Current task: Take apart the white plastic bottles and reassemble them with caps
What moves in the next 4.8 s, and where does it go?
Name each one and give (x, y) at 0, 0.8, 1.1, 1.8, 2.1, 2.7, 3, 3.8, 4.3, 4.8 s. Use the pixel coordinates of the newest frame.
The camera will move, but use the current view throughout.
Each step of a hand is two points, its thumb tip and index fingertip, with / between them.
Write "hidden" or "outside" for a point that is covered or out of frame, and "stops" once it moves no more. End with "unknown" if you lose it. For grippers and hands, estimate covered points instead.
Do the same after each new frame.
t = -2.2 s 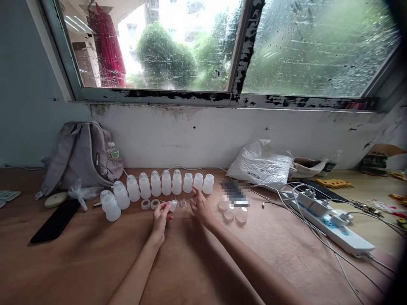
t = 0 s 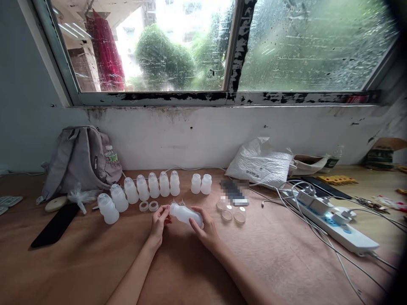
white plastic bottle: (189, 217) (189, 220) (189, 220) (190, 218) (190, 218) (195, 224) (194, 218) (174, 221) (181, 226) (184, 228)
white screw ring with teat: (173, 210) (172, 214) (171, 214) (175, 211) (175, 213) (179, 217) (179, 207) (177, 203) (187, 209) (195, 214)
clear plastic cap: (227, 214) (227, 214) (227, 214) (227, 214) (227, 214) (227, 214) (227, 214) (214, 209) (204, 208) (201, 209)
left hand: (169, 207)/(172, 209) (170, 207)/(168, 218) (169, 207)/(168, 217) (169, 207)/(170, 203) (171, 208)/(172, 203) (182, 219)/(176, 207) (180, 214)/(171, 199) (171, 208)/(179, 210) (187, 218)/(186, 215) (189, 222)/(189, 217)
right hand: (193, 219)/(191, 210) (191, 226)/(189, 213) (191, 228)/(187, 215) (193, 217)/(191, 211) (193, 217)/(190, 212) (199, 213)/(194, 223) (200, 208)/(192, 214) (213, 207)/(210, 203) (202, 209)/(203, 200) (205, 209)/(202, 200)

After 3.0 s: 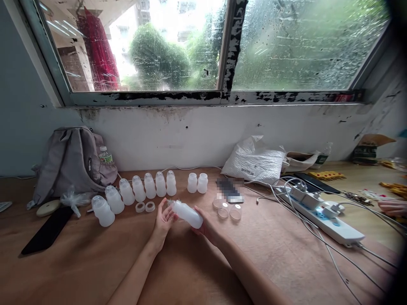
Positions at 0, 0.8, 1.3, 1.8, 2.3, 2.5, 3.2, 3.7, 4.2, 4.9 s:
white plastic bottle: (190, 217) (171, 220) (178, 225) (181, 227) (182, 226) (182, 227) (183, 222) (187, 188) (181, 186) (181, 184)
white screw ring with teat: (176, 207) (173, 203) (184, 208) (191, 213) (191, 212) (191, 214) (190, 213) (191, 180) (181, 177) (181, 175)
white screw ring: (150, 207) (150, 207) (150, 207) (150, 207) (150, 207) (150, 207) (150, 207) (150, 207) (146, 205) (163, 210)
clear plastic cap: (223, 213) (210, 207) (200, 207) (197, 208) (196, 209) (195, 210) (193, 210) (193, 177) (181, 173) (181, 173)
left hand: (177, 214)/(168, 199) (168, 208)/(175, 210) (183, 218)/(182, 214) (186, 221)/(185, 216) (186, 222)/(185, 215) (188, 224)/(186, 215) (187, 223)/(184, 215) (164, 210)/(164, 202) (155, 211)/(153, 203) (166, 212)/(164, 209)
right hand: (196, 207)/(188, 213) (210, 205)/(206, 201) (198, 208)/(199, 199) (201, 208)/(198, 199) (199, 210)/(197, 199) (199, 209)/(197, 200) (195, 207)/(193, 199) (191, 178)/(190, 171) (179, 176)/(177, 170) (179, 205)/(179, 205)

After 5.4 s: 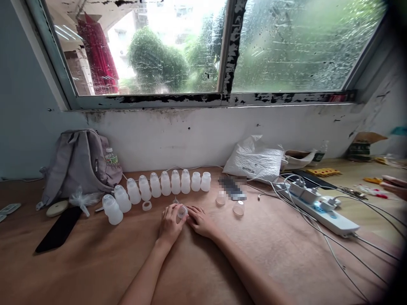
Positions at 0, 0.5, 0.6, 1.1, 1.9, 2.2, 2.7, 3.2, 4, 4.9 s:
white plastic bottle: (196, 182) (196, 182) (196, 182) (196, 182) (196, 182) (196, 182) (196, 182) (196, 182) (195, 181) (194, 210)
white screw ring: (182, 212) (184, 211) (184, 212) (183, 211) (189, 214) (190, 214) (190, 215) (190, 214) (170, 209) (174, 206)
clear silicone teat: (188, 215) (185, 213) (184, 213) (183, 212) (189, 214) (189, 214) (190, 215) (190, 214) (168, 210) (172, 207)
left hand: (185, 215)/(183, 205) (188, 217)/(183, 209) (187, 216)/(183, 209) (186, 216)/(183, 206) (187, 214)/(187, 210) (190, 220)/(190, 213) (188, 221)/(190, 215) (188, 221)/(189, 215) (172, 208)/(169, 206) (170, 205)/(167, 200)
right hand: (189, 220)/(183, 207) (191, 217)/(187, 205) (191, 217)/(187, 205) (192, 217)/(188, 207) (191, 214)/(193, 216) (192, 216)/(193, 215) (193, 217)/(193, 214) (193, 216)/(193, 215) (197, 186)/(196, 174) (190, 216)/(196, 199)

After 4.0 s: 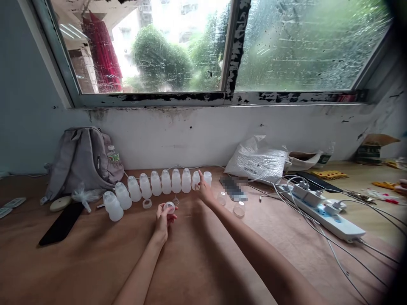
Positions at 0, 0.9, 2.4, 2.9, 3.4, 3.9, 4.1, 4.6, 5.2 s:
white plastic bottle: (196, 180) (194, 209) (190, 213) (190, 214) (190, 214) (191, 215) (190, 216) (192, 220) (201, 222)
white screw ring: (170, 208) (174, 205) (177, 206) (177, 208) (177, 209) (178, 210) (177, 211) (181, 210) (186, 213)
clear silicone teat: (169, 208) (172, 206) (172, 205) (172, 207) (172, 207) (172, 207) (172, 209) (176, 206) (179, 210)
left hand: (172, 206)/(169, 205) (170, 204)/(168, 199) (171, 203)/(173, 202) (172, 204)/(172, 202) (172, 205)/(170, 201) (175, 206)/(172, 199) (174, 206)/(173, 201) (178, 208)/(175, 203) (185, 214)/(180, 206)
right hand: (197, 185)/(197, 174) (190, 215)/(196, 199) (190, 219)/(190, 206) (189, 220)/(189, 206) (189, 220)/(189, 207) (189, 220)/(190, 210) (188, 220)/(190, 213) (191, 212)/(190, 216) (200, 209)/(194, 223)

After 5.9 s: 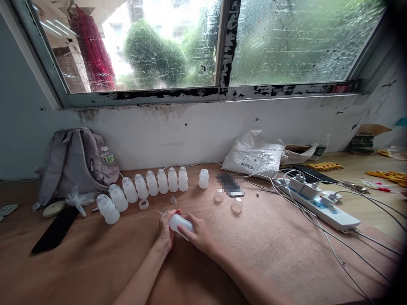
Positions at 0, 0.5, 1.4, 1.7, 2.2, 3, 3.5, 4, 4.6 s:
white plastic bottle: (181, 225) (184, 217) (175, 217) (184, 219) (186, 220) (186, 221) (192, 193) (192, 181) (193, 180)
white screw ring: (170, 219) (174, 202) (176, 201) (192, 211) (196, 212) (195, 213) (198, 185) (192, 171) (193, 170)
clear silicone teat: (162, 213) (170, 197) (176, 195) (196, 207) (200, 208) (199, 209) hidden hidden hidden
clear plastic cap: (218, 197) (218, 197) (207, 203) (205, 202) (201, 207) (199, 209) (201, 182) (192, 168) (193, 168)
left hand: (174, 210)/(176, 212) (178, 208)/(180, 205) (183, 214)/(176, 203) (189, 226)/(184, 207) (188, 228)/(187, 212) (191, 228)/(186, 213) (170, 208)/(166, 197) (158, 206)/(154, 199) (158, 210)/(157, 205)
right hand: (180, 227)/(180, 223) (189, 210)/(181, 214) (209, 197)/(211, 191) (211, 195)/(210, 196) (200, 202)/(202, 203) (197, 207)/(197, 207) (197, 185)/(196, 178) (192, 173)/(189, 166) (193, 169)/(191, 162)

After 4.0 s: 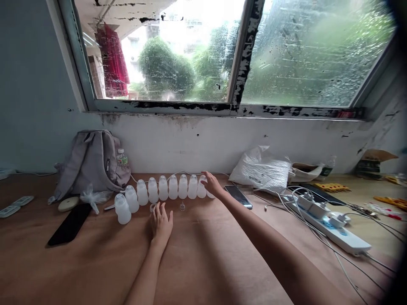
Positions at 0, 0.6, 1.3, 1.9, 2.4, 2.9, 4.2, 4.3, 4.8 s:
white screw ring: (153, 208) (162, 209) (180, 212) (190, 223) (194, 221) (195, 217) (196, 220) (198, 219) (192, 217)
clear silicone teat: (182, 207) (182, 207) (188, 222) (191, 223) (193, 223) (195, 218) (196, 220) (198, 219) (188, 216)
left hand: (169, 211)/(166, 203) (169, 214)/(167, 209) (182, 215)/(179, 206) (193, 227)/(191, 215) (190, 213)/(191, 216) (195, 218)/(194, 214) (199, 226)/(200, 219) (199, 223)/(198, 216) (189, 213)/(189, 212)
right hand: (203, 181)/(200, 174) (205, 178)/(203, 171) (190, 222)/(189, 217) (199, 219)/(196, 215) (196, 225)/(193, 219) (196, 220)/(194, 218) (201, 222)/(199, 219) (201, 221)/(200, 219) (201, 215)/(200, 211)

